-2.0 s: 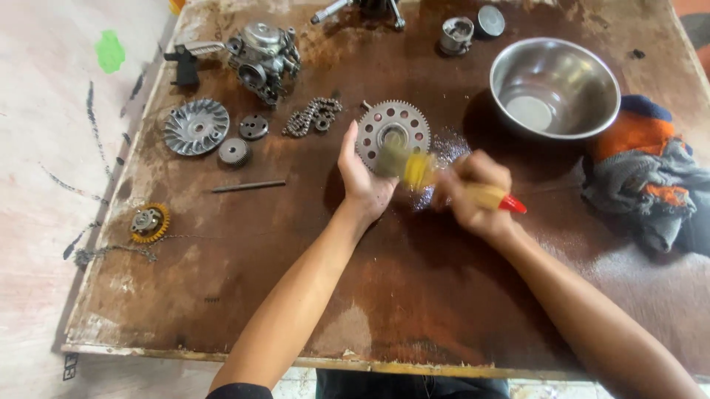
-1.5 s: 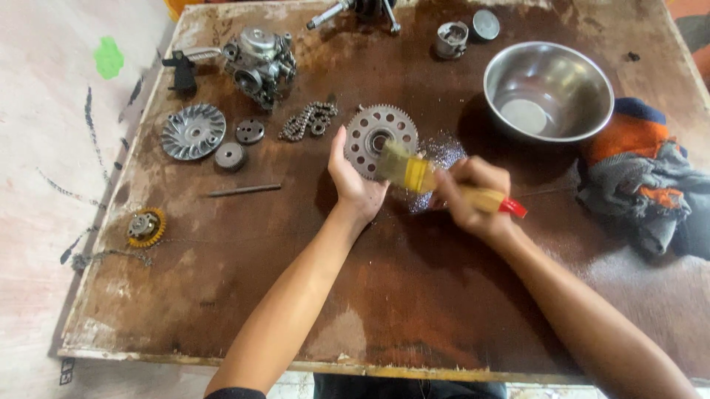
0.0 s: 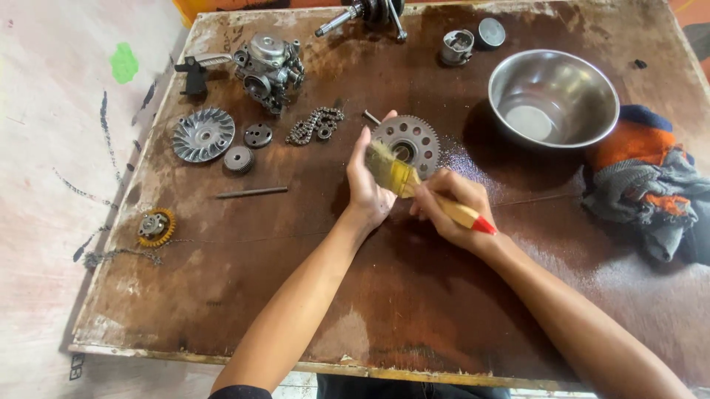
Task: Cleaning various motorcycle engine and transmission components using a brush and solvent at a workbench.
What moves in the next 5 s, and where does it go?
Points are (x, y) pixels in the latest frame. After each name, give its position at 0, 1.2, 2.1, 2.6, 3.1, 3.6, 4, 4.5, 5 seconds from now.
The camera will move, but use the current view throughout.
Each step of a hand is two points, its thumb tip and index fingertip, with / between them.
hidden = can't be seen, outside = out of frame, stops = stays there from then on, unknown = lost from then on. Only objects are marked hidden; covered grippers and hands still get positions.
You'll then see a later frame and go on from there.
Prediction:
large steel gear with holes: (404, 150) (383, 148) (396, 158) (394, 157) (398, 155) (392, 156) (389, 153) (384, 152) (382, 154)
paintbrush with red-tipped wooden handle: (427, 194) (436, 190) (452, 169) (433, 183) (434, 194) (442, 186) (462, 168) (469, 164) (457, 175)
left hand: (362, 128)/(396, 112) (338, 134)/(365, 111) (355, 132)/(388, 117) (348, 134)/(384, 119) (352, 131)/(389, 116) (347, 133)/(380, 114) (336, 133)/(376, 114) (326, 135)/(369, 115) (325, 137)/(368, 117)
right hand: (433, 177)/(446, 185) (435, 176)/(447, 186) (436, 167)/(446, 176) (426, 170)/(436, 177) (431, 179)/(442, 185) (447, 168)/(458, 176) (444, 168)/(456, 175) (457, 161)/(468, 173) (446, 167)/(456, 180)

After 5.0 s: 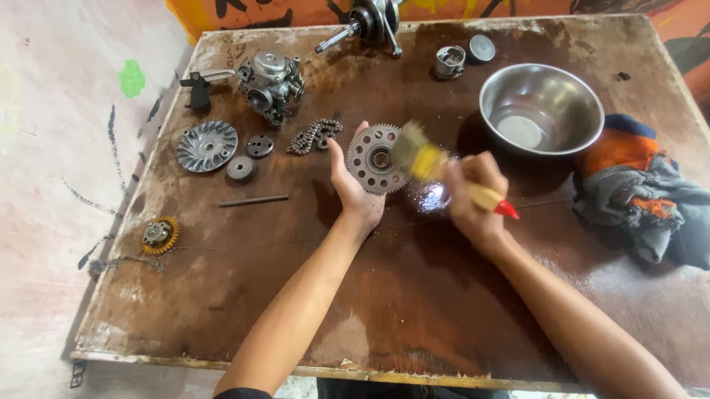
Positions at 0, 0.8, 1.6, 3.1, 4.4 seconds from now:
large steel gear with holes: (380, 158) (382, 157) (389, 162) (379, 153) (407, 155)
paintbrush with red-tipped wooden handle: (453, 178) (463, 173) (456, 165) (451, 196) (451, 190)
left hand: (326, 142)/(366, 124) (324, 143)/(366, 123) (336, 140)/(386, 131) (343, 139)/(353, 126) (372, 136)/(427, 133)
right hand: (441, 171)/(451, 183) (454, 166)/(464, 181) (447, 162)/(456, 176) (464, 175)/(472, 190) (454, 175)/(461, 185)

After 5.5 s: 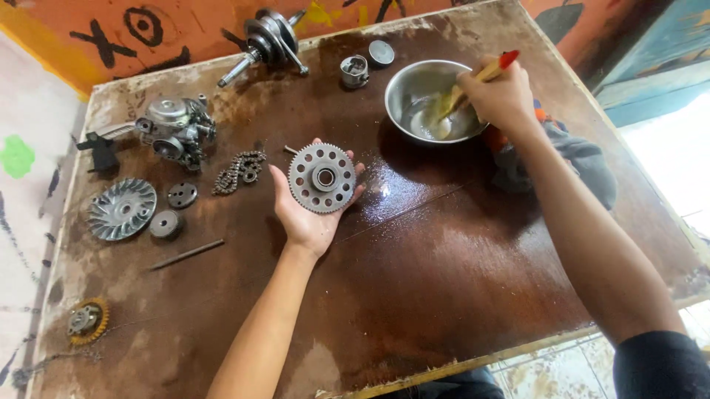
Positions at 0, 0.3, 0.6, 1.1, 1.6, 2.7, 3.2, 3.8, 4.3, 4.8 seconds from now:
large steel gear with holes: (323, 177) (316, 175) (302, 177) (303, 175) (305, 173) (328, 177) (326, 177) (304, 178) stops
paintbrush with red-tipped wooden handle: (475, 86) (395, 139) (392, 170) (385, 177) (382, 180) (364, 207) (370, 199) (380, 193) (386, 198) (386, 201)
left hand: (268, 166)/(319, 138) (270, 167)/(308, 140) (261, 174)/(288, 143) (263, 173)/(290, 140) (263, 170)/(293, 137) (290, 164)/(319, 134) (283, 165)/(313, 134) (263, 174)/(286, 142) (261, 172)/(286, 140) (265, 169)/(292, 140)
right hand: (457, 80)/(470, 85) (391, 120)/(404, 138) (378, 164)/(387, 176) (374, 173)/(383, 185) (371, 183)/(382, 199) (357, 192)/(366, 195) (365, 185)/(372, 193) (371, 182)/(380, 187) (379, 180)/(389, 190) (378, 178)/(390, 191)

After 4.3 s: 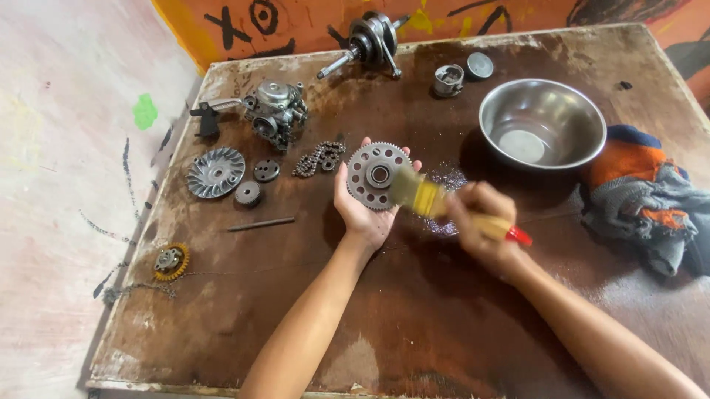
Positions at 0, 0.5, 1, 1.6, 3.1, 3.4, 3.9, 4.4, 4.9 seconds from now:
large steel gear with holes: (379, 175) (382, 176) (396, 181) (407, 184) (390, 178) (395, 179) (379, 175) stops
paintbrush with red-tipped wooden handle: (457, 212) (456, 214) (474, 196) (450, 209) (442, 221) (445, 215) stops
left hand: (342, 162)/(370, 137) (346, 160)/(376, 137) (364, 159)/(401, 141) (382, 158)/(416, 141) (357, 157)/(389, 134) (362, 157)/(395, 137) (341, 162)/(371, 135) stops
right hand: (453, 192)/(462, 204) (454, 190)/(463, 205) (469, 176)/(474, 190) (442, 200)/(447, 206) (441, 202)/(446, 210) (440, 201)/(444, 206) (445, 195)/(450, 206) stops

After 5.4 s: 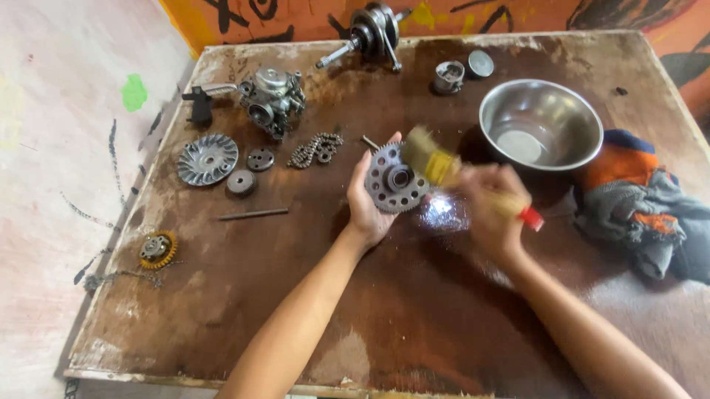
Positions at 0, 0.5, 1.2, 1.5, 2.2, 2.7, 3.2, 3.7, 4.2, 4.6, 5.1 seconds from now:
large steel gear with holes: (397, 176) (404, 175) (379, 170) (376, 162) (377, 165) (373, 166) (378, 167) (382, 172) (381, 173) (386, 173) (388, 169)
paintbrush with red-tipped wooden handle: (469, 184) (452, 200) (438, 215) (448, 203) (447, 210) (442, 211) (448, 210) (455, 215) (450, 218) (444, 216) (505, 176)
left hand: (365, 151)/(402, 133) (373, 148)/(408, 133) (338, 155)/(369, 129) (334, 151)/(364, 122) (337, 150)/(369, 125) (334, 151)/(366, 127) (340, 152)/(370, 126) (347, 154)/(381, 132) (346, 155)/(381, 132) (350, 153)/(386, 131) (351, 151)/(383, 129)
right hand: (467, 169)/(468, 181) (447, 188)/(450, 196) (430, 205)/(434, 209) (437, 198)/(444, 207) (439, 194)/(449, 206) (438, 198)/(447, 206) (442, 192)/(452, 202) (447, 193)/(460, 203) (448, 193)/(459, 205) (438, 199)/(446, 212) (509, 150)/(515, 175)

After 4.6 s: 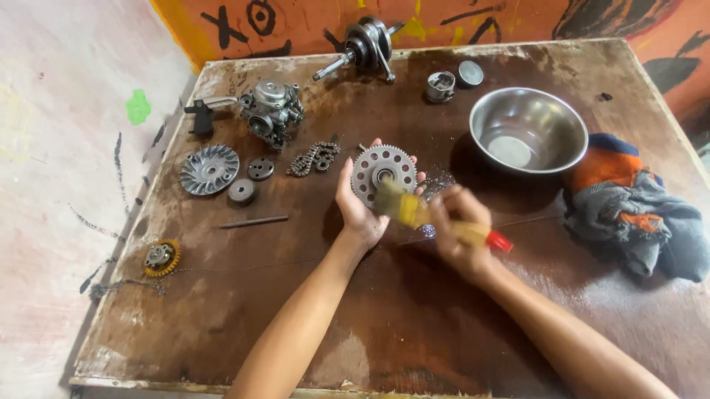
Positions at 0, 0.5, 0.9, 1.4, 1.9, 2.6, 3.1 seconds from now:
paintbrush with red-tipped wooden handle: (439, 219) (498, 180) (566, 118) (454, 158) (453, 185) (459, 186) (446, 204)
left hand: (348, 159)/(383, 138) (349, 158)/(380, 136) (352, 159)/(382, 141) (351, 161)/(379, 140) (338, 159)/(364, 134) (343, 157)/(371, 133) (339, 153)/(369, 130)
right hand: (433, 203)/(442, 215) (501, 155)/(507, 179) (556, 101)/(567, 112) (447, 145)/(446, 157) (455, 168)/(460, 182) (466, 166)/(474, 183) (446, 182)/(459, 199)

